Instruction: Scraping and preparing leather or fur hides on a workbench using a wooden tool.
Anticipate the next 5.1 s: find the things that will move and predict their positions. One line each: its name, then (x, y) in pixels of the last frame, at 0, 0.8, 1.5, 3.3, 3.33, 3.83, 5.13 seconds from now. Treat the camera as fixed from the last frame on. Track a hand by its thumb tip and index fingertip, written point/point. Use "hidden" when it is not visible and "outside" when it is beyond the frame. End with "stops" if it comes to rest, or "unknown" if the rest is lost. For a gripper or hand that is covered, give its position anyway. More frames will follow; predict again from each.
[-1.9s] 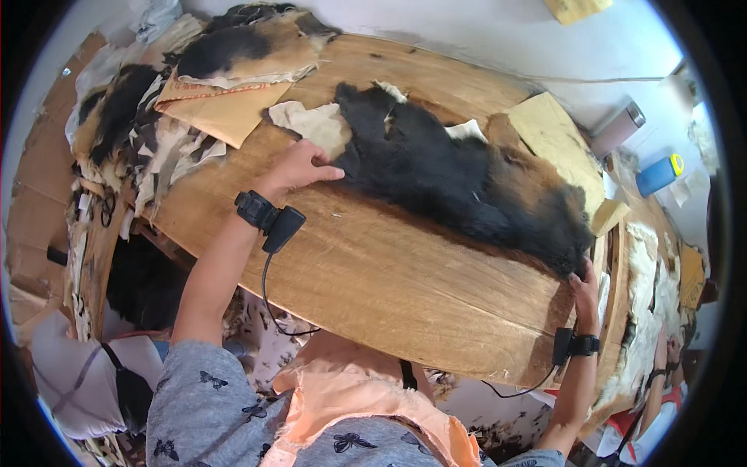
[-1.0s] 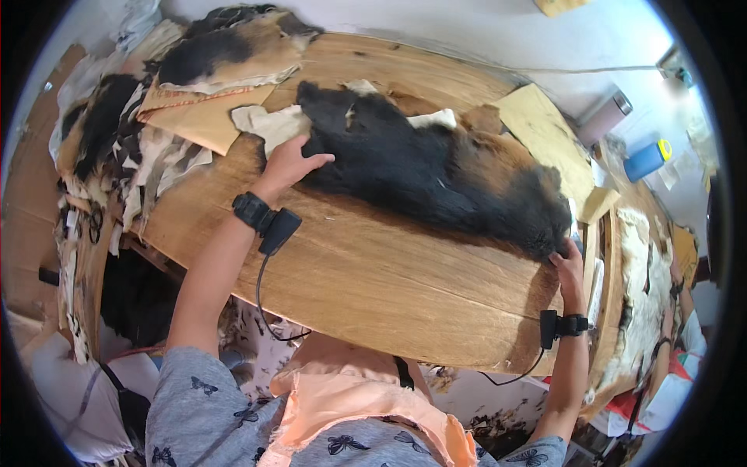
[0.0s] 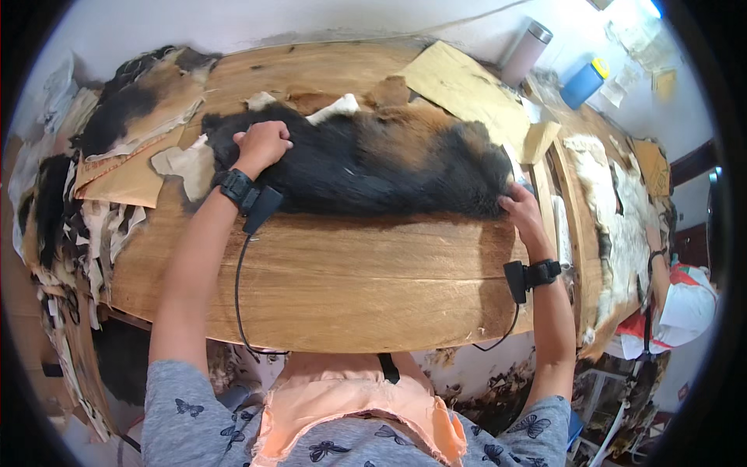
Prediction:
black and brown fur hide: (362, 163) (354, 162) (336, 162) (357, 158) (359, 156) (360, 154) (371, 158)
left hand: (287, 144)/(282, 139) (271, 137)/(267, 133) (222, 199)/(215, 191) (206, 193)/(202, 185) (205, 193)/(202, 184) (199, 189)/(198, 183) (223, 212)/(227, 179)
right hand: (498, 199)/(498, 187) (500, 187)/(499, 189) (505, 185)/(502, 182) (488, 186)/(487, 187) stops

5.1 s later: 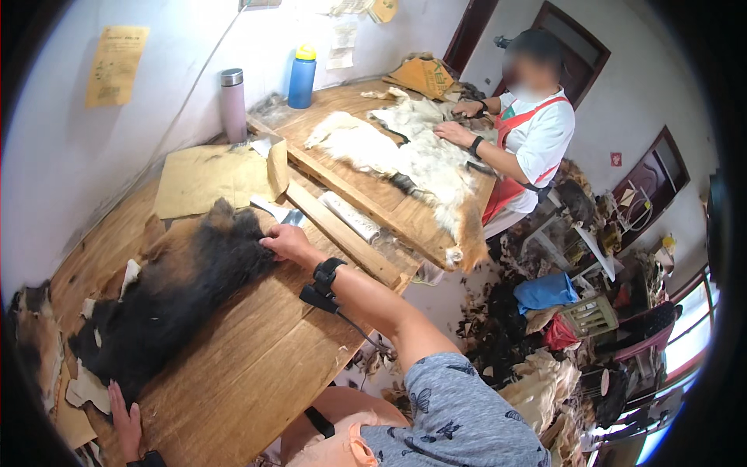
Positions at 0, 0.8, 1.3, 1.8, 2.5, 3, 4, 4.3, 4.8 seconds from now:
black and brown fur hide: (173, 298) (171, 299) (172, 301) (166, 306) (109, 281) (137, 304) (138, 313) (122, 305) (108, 294)
left hand: (132, 409)/(114, 383) (121, 417)/(113, 385) (121, 413)/(114, 383) (118, 405)/(116, 381) (46, 360)/(45, 345) (53, 366)/(57, 358) (59, 381)/(59, 367) (51, 386)/(48, 366) (30, 333)/(29, 309)
right hand: (262, 241)/(268, 244) (262, 239)/(268, 244) (267, 242)/(268, 239) (286, 248)/(270, 221) (249, 146)/(247, 128) (241, 179)/(238, 176) (243, 213)/(235, 197) (267, 190)/(256, 170) (241, 156)/(235, 146)

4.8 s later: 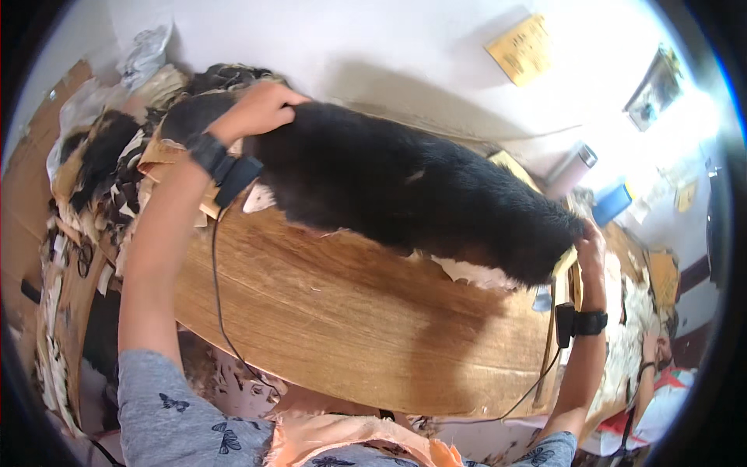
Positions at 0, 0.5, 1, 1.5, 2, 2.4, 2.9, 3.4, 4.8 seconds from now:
black and brown fur hide: (409, 193) (414, 182) (410, 234) (416, 243) (407, 240) (398, 232) (380, 229) (386, 228) (400, 237)
left hand: (284, 112)/(306, 100) (297, 150)/(317, 144) (271, 228)/(289, 218) (276, 232)/(292, 217) unknown
right hand: (569, 230)/(570, 218) (539, 252)/(540, 240) (519, 306)/(515, 296) (519, 310)/(516, 300) (468, 304)/(481, 273) (466, 302)/(481, 271) (472, 304)/(484, 272) (479, 305)/(490, 274) (487, 291)/(502, 269)

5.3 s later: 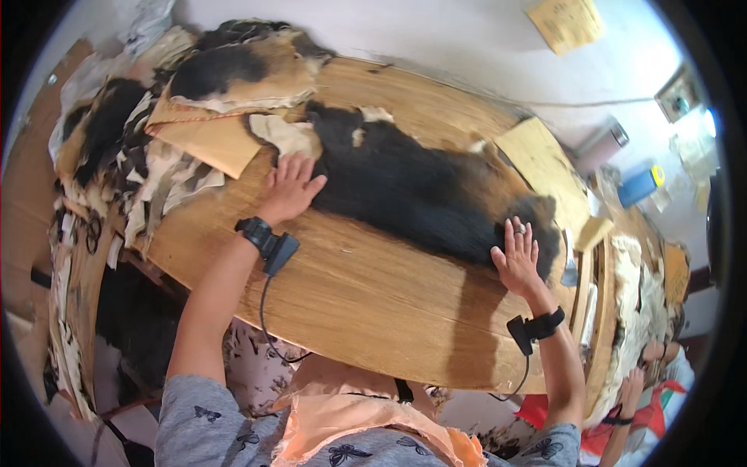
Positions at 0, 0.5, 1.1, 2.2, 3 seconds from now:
black and brown fur hide: (423, 190) (416, 189) (413, 176) (441, 194) (439, 191)
left hand: (319, 179)/(307, 158) (324, 177)/(312, 156) (312, 173)/(315, 154) (297, 165)/(301, 145) (328, 167)/(324, 146)
right hand: (493, 249)/(510, 223) (434, 233)/(452, 201) (363, 205)/(382, 167) (323, 199)/(342, 164) (494, 242)/(512, 220)

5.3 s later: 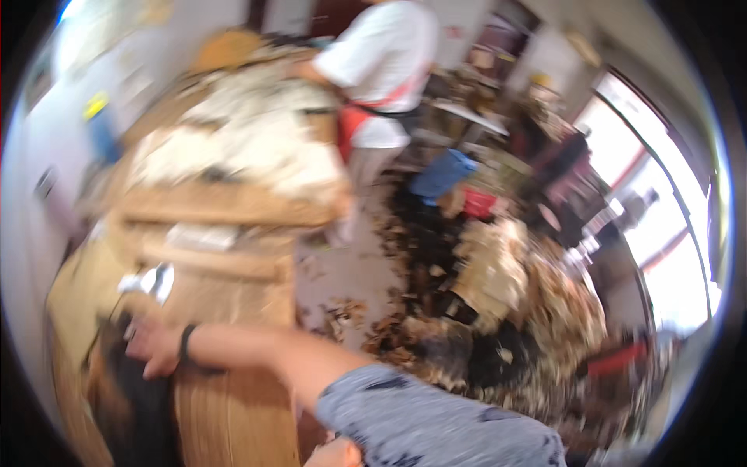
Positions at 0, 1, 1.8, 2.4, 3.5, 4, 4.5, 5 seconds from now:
black and brown fur hide: (131, 403) (153, 430) (152, 436) (145, 426) (132, 417) (138, 433) (160, 444) (178, 456)
metal scraper blade: (149, 281) (139, 274) (150, 265) (186, 252) (193, 280) (238, 298) (210, 258) (116, 307)
long wooden stick: (204, 259) (204, 259) (204, 259) (204, 259) (176, 270) (216, 290) (184, 237) (76, 324)
right hand: (153, 380)/(133, 352) (149, 282)/(150, 261) (159, 271)/(165, 265) (194, 260)/(198, 250) (200, 290)/(195, 265) (243, 306)/(234, 280) (203, 281)/(201, 244) (132, 301)/(104, 287)

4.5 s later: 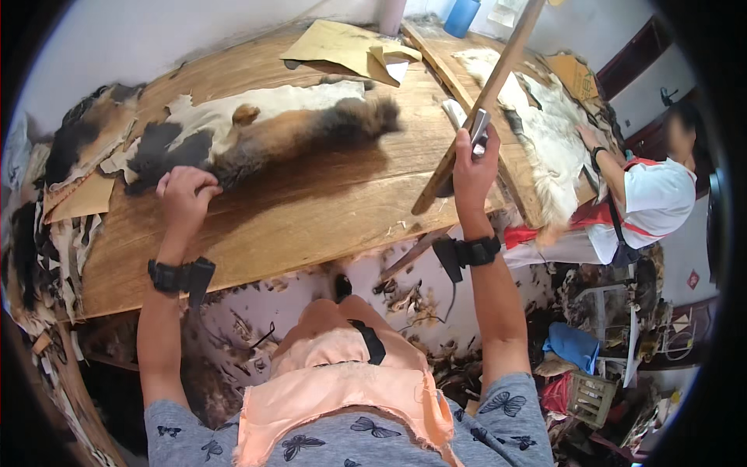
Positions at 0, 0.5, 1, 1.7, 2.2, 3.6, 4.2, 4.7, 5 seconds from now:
black and brown fur hide: (263, 134) (254, 155) (255, 166) (251, 174) (252, 177) (257, 195) stops
metal scraper blade: (479, 128) (402, 63) (387, 80) (378, 101) (371, 99) (320, 109) (318, 116) (313, 119) (309, 118)
long wooden stick: (488, 99) (364, 28) (317, 56) (294, 84) (285, 84) (235, 110) (224, 119) stops
left hand: (215, 187)/(210, 186) (224, 217)/(222, 217) (198, 182)/(191, 187) (185, 187)/(169, 188) (193, 183)/(190, 186) (181, 182)/(157, 179) (163, 198)/(135, 212) (178, 199)/(152, 206) (168, 198)/(157, 181)
right hand: (458, 130)/(480, 121) (408, 77)/(407, 50) (394, 90)/(380, 71) (389, 113)/(374, 93) (384, 110)/(367, 90) (336, 115)/(314, 100) (336, 120)/(310, 105) (333, 122)/(307, 108) (329, 117)/(304, 105)

